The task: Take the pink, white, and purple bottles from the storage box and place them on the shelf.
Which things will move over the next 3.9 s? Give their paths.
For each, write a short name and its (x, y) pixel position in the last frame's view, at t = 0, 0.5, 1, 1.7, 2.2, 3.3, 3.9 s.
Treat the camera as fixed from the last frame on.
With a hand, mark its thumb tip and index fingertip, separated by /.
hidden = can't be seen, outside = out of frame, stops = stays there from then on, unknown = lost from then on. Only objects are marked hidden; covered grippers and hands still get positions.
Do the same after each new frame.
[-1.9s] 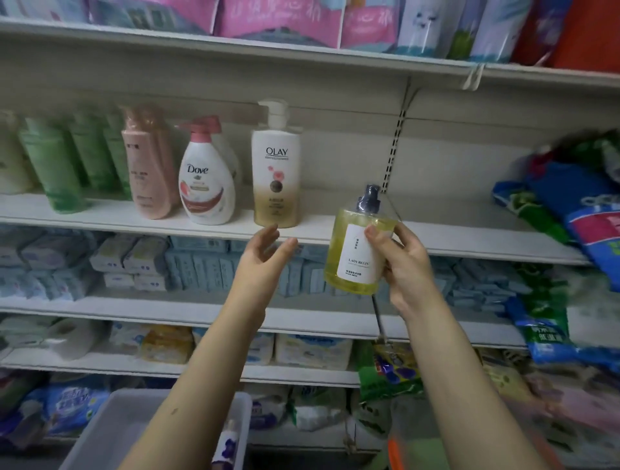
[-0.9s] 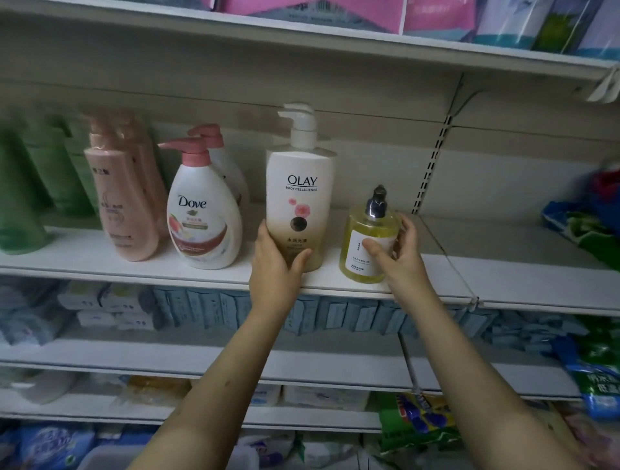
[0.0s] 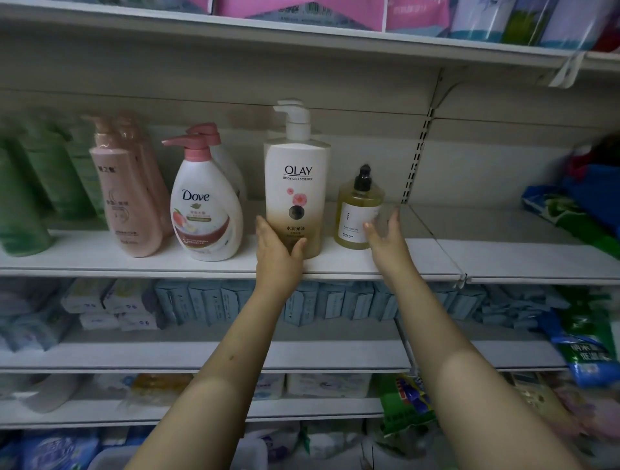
left hand: (303, 240)/(258, 214) (407, 355)/(396, 327) outside outside outside outside outside
right hand: (363, 220)/(394, 204) (500, 363)/(498, 332) (539, 468)/(519, 422) outside outside outside outside

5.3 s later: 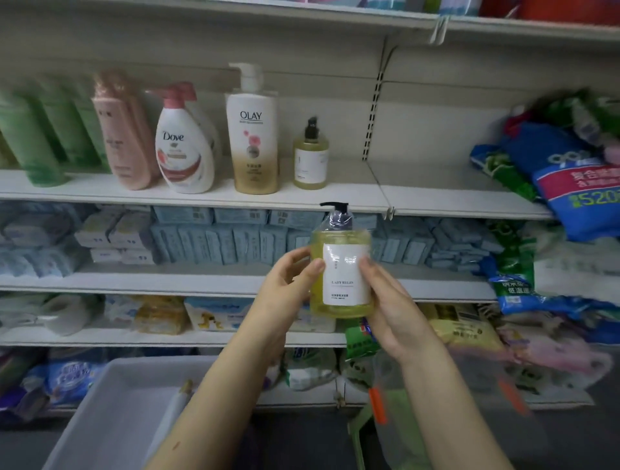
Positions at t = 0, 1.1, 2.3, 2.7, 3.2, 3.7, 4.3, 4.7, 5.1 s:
yellow bottle with black pump: (342, 269) (318, 181) (311, 165) stops
left hand: (321, 259)/(316, 245) (281, 182)/(281, 165) (294, 151)/(301, 151) (294, 149)/(300, 150) (292, 160)/(300, 162) (235, 212)/(249, 211) (118, 328)/(138, 327) (130, 397)/(136, 396) (160, 413)/(153, 420)
right hand: (359, 260)/(340, 254) (316, 176)/(327, 171) (309, 168)/(319, 151) (310, 168)/(321, 149) (319, 167)/(325, 151) (291, 213)/(289, 202) (200, 337)/(199, 331) (187, 394)/(192, 391) (189, 409)/(190, 405)

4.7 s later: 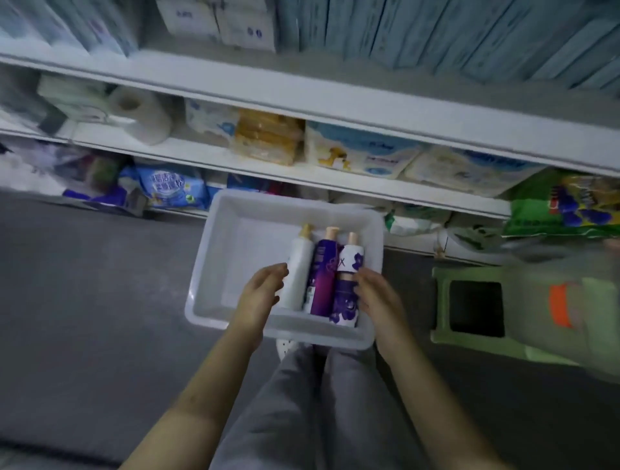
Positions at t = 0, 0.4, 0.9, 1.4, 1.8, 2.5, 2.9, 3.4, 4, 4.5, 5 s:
white Slek bottle with gold pump: (296, 271) (296, 271) (295, 268) (309, 267) (462, 247) hidden hidden hidden hidden hidden hidden
left hand: (284, 267)/(290, 266) (297, 267)/(283, 265) (299, 271)/(285, 263) (295, 270)/(310, 274) (468, 267)/(451, 246) unknown
right hand: (355, 276)/(354, 268) (334, 272)/(333, 268) (342, 279)/(339, 275) (339, 267)/(339, 255) (506, 298)/(484, 255) unknown

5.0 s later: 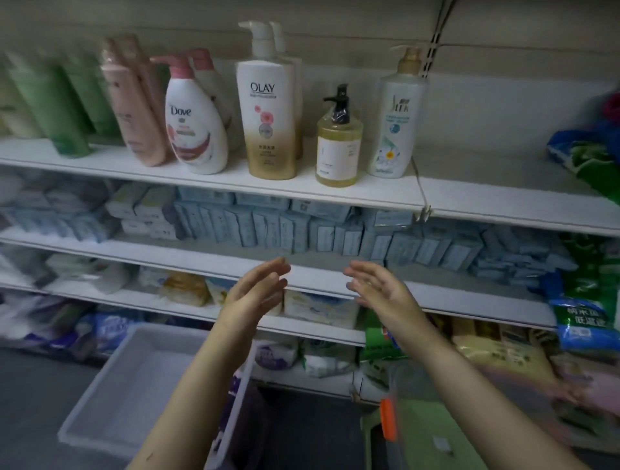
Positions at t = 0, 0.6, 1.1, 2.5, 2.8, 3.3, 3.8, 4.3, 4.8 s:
pink-purple Lux pump bottle: (204, 402) (204, 402) (204, 402) (182, 377) (195, 363) (320, 319) (423, 280) (494, 155) (476, 150)
left hand: (276, 276)/(285, 262) (140, 371)/(147, 366) (163, 391)/(167, 391) (149, 371)/(172, 385) (161, 362)/(174, 369) (296, 331)/(310, 317) (421, 294)/(412, 269) (461, 183)/(458, 160) (454, 171)/(450, 155)
right hand: (353, 278)/(348, 263) (213, 365)/(211, 361) (203, 385)/(204, 387) (174, 373)/(176, 367) (164, 364)/(192, 356) (306, 317)/(335, 302) (446, 279)/(440, 260) (504, 156)/(511, 131) (483, 148)/(493, 123)

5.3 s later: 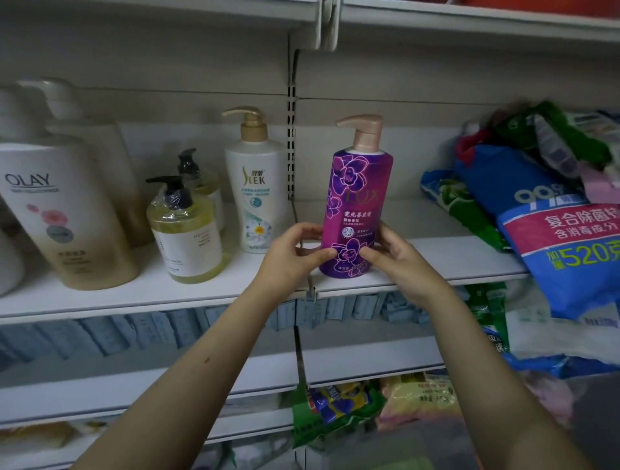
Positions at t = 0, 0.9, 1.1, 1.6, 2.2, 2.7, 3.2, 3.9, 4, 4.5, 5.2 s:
pink-purple Lux pump bottle: (354, 210) (349, 222) stops
left hand: (334, 249)/(326, 230) (295, 387)/(305, 358) (234, 426)/(244, 390) outside outside outside outside outside outside outside outside
right hand: (358, 251)/(358, 218) (380, 382)/(367, 341) (342, 426)/(325, 366) outside outside outside outside outside outside outside outside

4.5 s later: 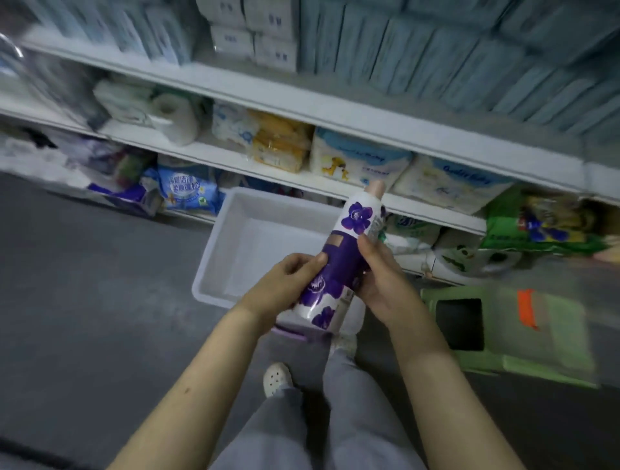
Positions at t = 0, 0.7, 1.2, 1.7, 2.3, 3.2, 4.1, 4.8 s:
white and purple Lux bottle: (340, 260) outside outside outside outside outside outside outside
left hand: (327, 255)/(326, 267) outside outside outside outside outside outside outside
right hand: (357, 240)/(351, 232) outside unknown

